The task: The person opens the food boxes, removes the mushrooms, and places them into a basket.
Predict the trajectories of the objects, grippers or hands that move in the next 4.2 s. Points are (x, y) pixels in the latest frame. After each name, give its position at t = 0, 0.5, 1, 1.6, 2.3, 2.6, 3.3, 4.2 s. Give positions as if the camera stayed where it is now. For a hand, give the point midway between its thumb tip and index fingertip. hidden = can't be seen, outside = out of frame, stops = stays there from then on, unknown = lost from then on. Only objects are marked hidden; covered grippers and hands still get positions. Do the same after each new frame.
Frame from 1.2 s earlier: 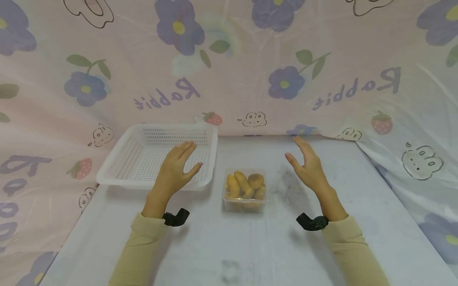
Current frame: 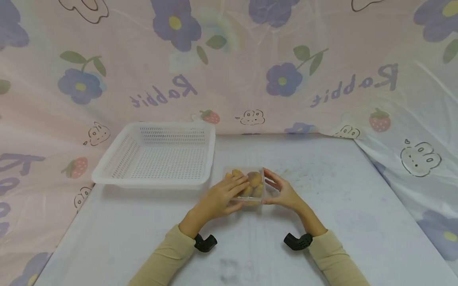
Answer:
left hand: (249, 195) (248, 195) (247, 195) (247, 195) (247, 195) (247, 194) (249, 188) (247, 176)

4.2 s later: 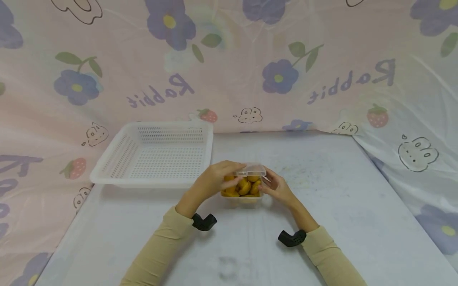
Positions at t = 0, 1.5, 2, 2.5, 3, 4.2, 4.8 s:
left hand: (245, 174) (226, 176) (227, 163) (228, 152) (230, 144) (232, 165) (232, 172)

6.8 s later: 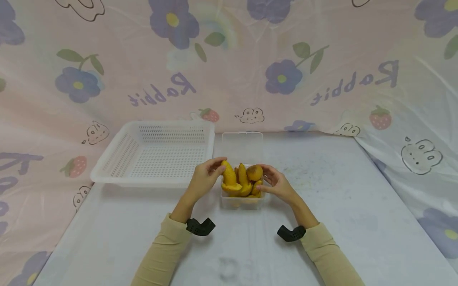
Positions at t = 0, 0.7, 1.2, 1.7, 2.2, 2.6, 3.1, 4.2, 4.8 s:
yellow mushroom with thick stem: (230, 178) (222, 168) (202, 159) (189, 158) (187, 166) stops
left hand: (228, 165) (215, 157) (191, 148) (180, 148) (183, 153) (182, 150) (198, 151) (245, 169) (242, 173)

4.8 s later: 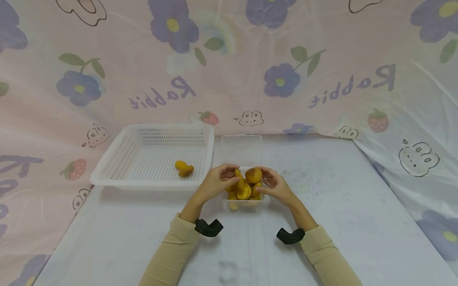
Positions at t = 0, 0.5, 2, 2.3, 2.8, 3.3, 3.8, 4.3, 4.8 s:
yellow mushroom with slender stem: (242, 185) (241, 184) (214, 152) (203, 147) (196, 142) (195, 147) (196, 156) stops
left hand: (241, 175) (240, 173) (207, 141) (197, 137) (189, 132) (189, 135) (192, 143) (191, 141) (196, 139)

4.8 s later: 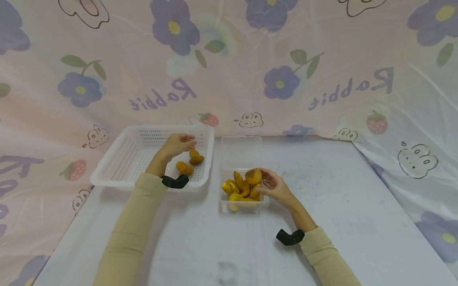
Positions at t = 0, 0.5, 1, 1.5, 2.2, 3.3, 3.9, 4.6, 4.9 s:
yellow mushroom with brownish cap: (253, 177) (253, 177) (253, 177) (253, 177) (253, 177) (253, 176) (251, 173) (245, 167) (237, 165)
left hand: (196, 140) (209, 143) (228, 156) (243, 167) (255, 175) (258, 177) (254, 173) (245, 165) (235, 163)

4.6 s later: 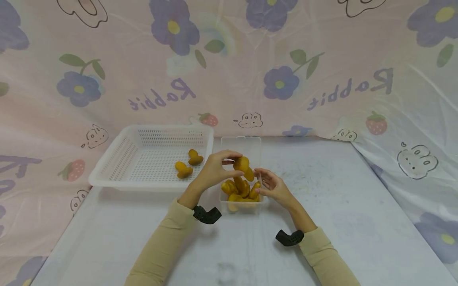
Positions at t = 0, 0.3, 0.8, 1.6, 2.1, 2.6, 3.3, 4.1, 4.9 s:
yellow mushroom with brownish cap: (244, 168) (237, 166) (215, 160) (188, 158) (181, 166) (172, 179) stops
left hand: (245, 166) (234, 163) (208, 157) (181, 154) (176, 164) (172, 168) (184, 163) (213, 170) (236, 175)

